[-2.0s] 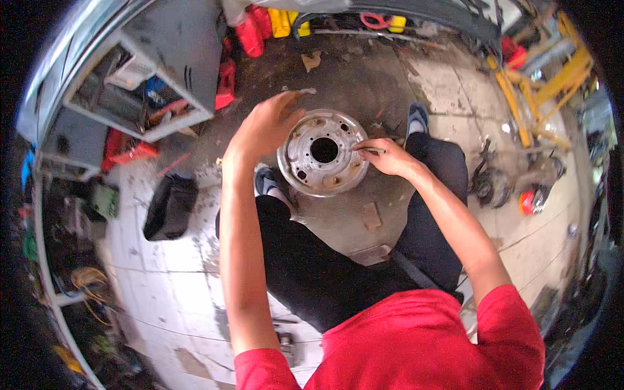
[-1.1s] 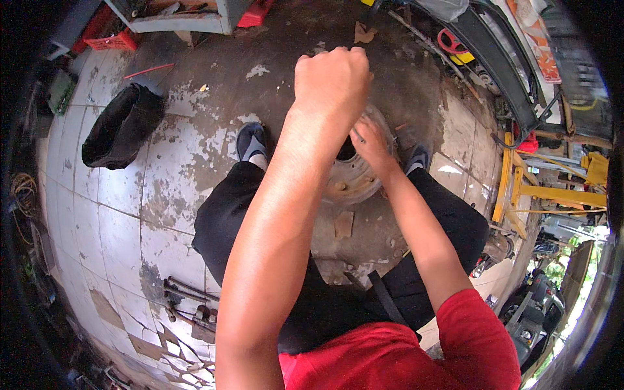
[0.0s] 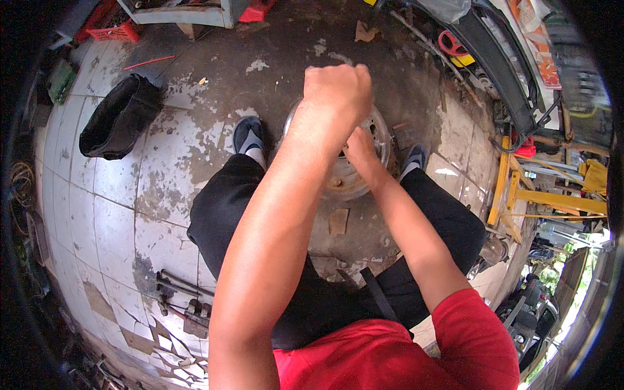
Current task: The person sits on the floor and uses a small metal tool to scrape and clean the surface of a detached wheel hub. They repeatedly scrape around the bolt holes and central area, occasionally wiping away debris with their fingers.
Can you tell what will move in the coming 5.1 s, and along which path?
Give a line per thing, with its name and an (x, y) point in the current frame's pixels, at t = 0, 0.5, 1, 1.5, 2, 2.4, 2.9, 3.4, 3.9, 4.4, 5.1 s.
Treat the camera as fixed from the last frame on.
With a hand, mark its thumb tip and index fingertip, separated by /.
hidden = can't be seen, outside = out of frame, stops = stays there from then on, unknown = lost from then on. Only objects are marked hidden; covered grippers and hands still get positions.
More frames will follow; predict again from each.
thin metal scraping tool: hidden hidden hidden hidden hidden hidden hidden (340, 172) (329, 193) (349, 182) (356, 166)
left hand: (366, 97)/(352, 79) (380, 58)/(361, 46) (376, 90)/(360, 81) (392, 32)/(385, 30) (397, 25)/(391, 25) (413, 39)/(405, 37) (411, 40)/(403, 37) (374, 107)/(369, 96) (367, 102)/(355, 92) stops
right hand: (347, 139)/(339, 117) (347, 136)/(338, 113) (345, 145)/(339, 122) (348, 142)/(338, 121) (339, 143)/(334, 120) (342, 134)/(337, 110) (344, 136)/(337, 114) (332, 160)/(325, 148) (317, 179)/(308, 169) (326, 177)/(322, 171) (328, 163)/(324, 163)

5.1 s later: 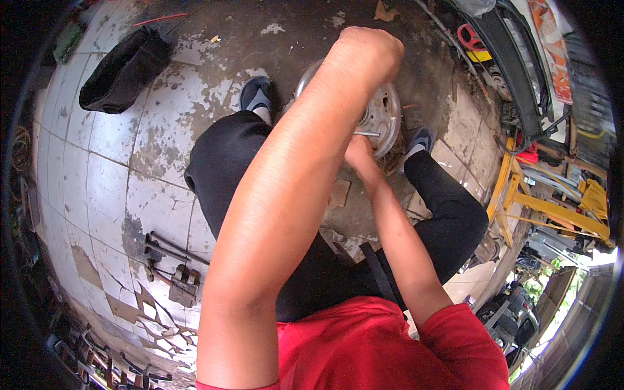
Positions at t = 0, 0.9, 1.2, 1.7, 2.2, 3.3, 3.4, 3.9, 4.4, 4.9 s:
thin metal scraping tool: (366, 135) (375, 136) (362, 144) (363, 147) (373, 164) (369, 167) (377, 168) (371, 164) (366, 166) (379, 160)
right hand: (338, 128)/(333, 128) (353, 141)/(348, 139) (351, 141)/(348, 142) (349, 147)/(347, 145) (357, 164)/(350, 155) (357, 167)/(351, 158) (369, 166)/(365, 158) (362, 165)/(358, 157) (356, 167)/(350, 155) (354, 156)/(348, 150)

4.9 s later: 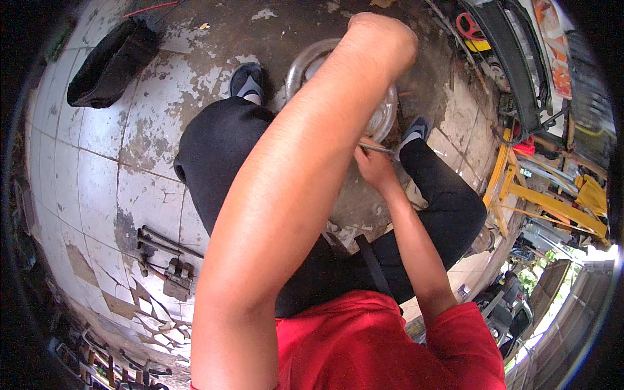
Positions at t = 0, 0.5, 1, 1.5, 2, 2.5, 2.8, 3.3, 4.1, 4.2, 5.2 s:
thin metal scraping tool: (374, 148) (379, 150) (380, 151) (381, 152) (360, 157) (367, 162) (360, 162) (370, 155) (378, 148) (377, 148) (392, 146)
left hand: (395, 62)/(384, 54) (387, 58)/(388, 54) (390, 61)/(380, 52) (389, 63)/(380, 52) (388, 58)/(383, 53) (386, 58)/(384, 53) (379, 57)/(381, 53) (384, 60)/(384, 55) (387, 64)/(390, 59) (386, 63)/(390, 59) (380, 57)/(382, 54)
right hand: (349, 144)/(342, 138) (359, 148)/(351, 144) (360, 148)/(353, 143) (362, 150)/(355, 146) (350, 155)/(347, 147) (359, 157)/(355, 149) (351, 157)/(345, 148) (359, 152)/(357, 146) (362, 145)/(357, 144) (360, 145)/(356, 143) (374, 143)/(371, 139)

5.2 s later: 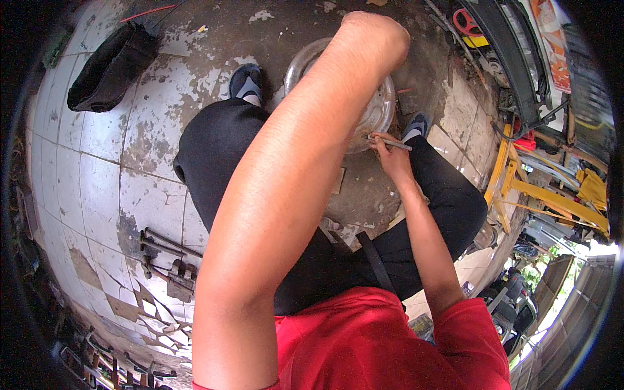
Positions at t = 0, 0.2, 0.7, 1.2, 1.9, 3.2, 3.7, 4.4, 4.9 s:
thin metal scraping tool: (390, 142) (368, 154) (367, 146) (385, 133) (382, 132) (384, 133) (386, 131) (373, 131) (378, 134)
left hand: (374, 54)/(376, 51) (373, 54)/(376, 52) (377, 55)/(378, 51) (374, 57)/(377, 53) (377, 55)/(379, 51) (378, 58)/(375, 48) (382, 57)/(379, 48) (388, 60)/(376, 50) (390, 64)/(378, 52)
right hand: (372, 140)/(369, 136) (359, 147)/(355, 143) (359, 142)/(357, 138) (368, 131)/(365, 132) (365, 132)/(364, 132) (364, 134)/(364, 132) (366, 131)/(368, 132) (358, 130)/(358, 131) (361, 134)/(360, 132)

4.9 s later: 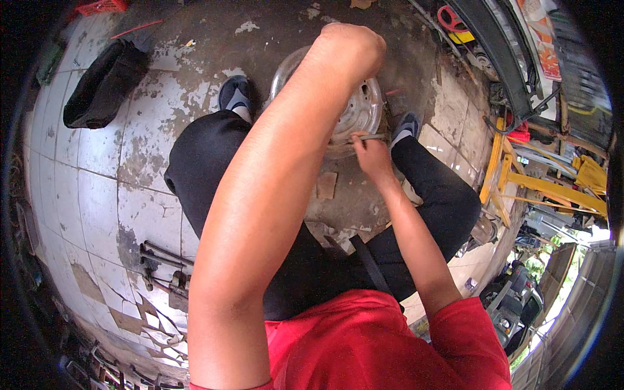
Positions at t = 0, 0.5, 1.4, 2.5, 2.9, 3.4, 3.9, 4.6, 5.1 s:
thin metal scraping tool: (369, 137) (373, 142) (363, 145) (362, 147) (351, 145) (371, 138) (371, 137) (359, 138) (368, 132)
left hand: (374, 67)/(362, 56) (372, 65)/(360, 55) (360, 65)/(358, 56) (357, 66)/(362, 58) (354, 66)/(357, 56) (365, 68)/(358, 55) (366, 68)/(359, 55) (355, 67)/(359, 59) (356, 68)/(359, 60)

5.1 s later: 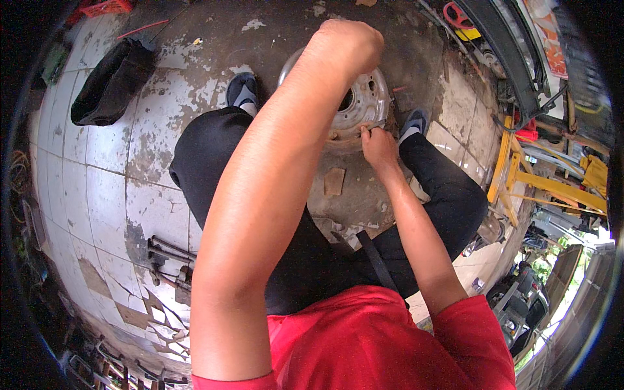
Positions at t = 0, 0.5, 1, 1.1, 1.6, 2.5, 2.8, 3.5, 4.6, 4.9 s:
thin metal scraping tool: (373, 128) (364, 132) (359, 132) (352, 133) (362, 131) (364, 132) (378, 132) (364, 134) (362, 134) (351, 136)
left hand: (358, 63)/(362, 55) (358, 60)/(361, 53) (366, 62)/(359, 52) (368, 64)/(359, 52) (371, 66)/(359, 56) (371, 64)/(364, 57) (357, 63)/(360, 57) (359, 58)/(358, 51) (357, 62)/(361, 58) (358, 63)/(363, 57)
right hand: (357, 128)/(364, 140) (350, 133)/(358, 140) (347, 133)/(350, 133) (343, 133)/(346, 137) (351, 134)/(352, 136) (351, 133)/(350, 134) (364, 131)/(363, 134) (352, 134)/(354, 134) (349, 133)/(352, 134) (343, 135)/(345, 133)

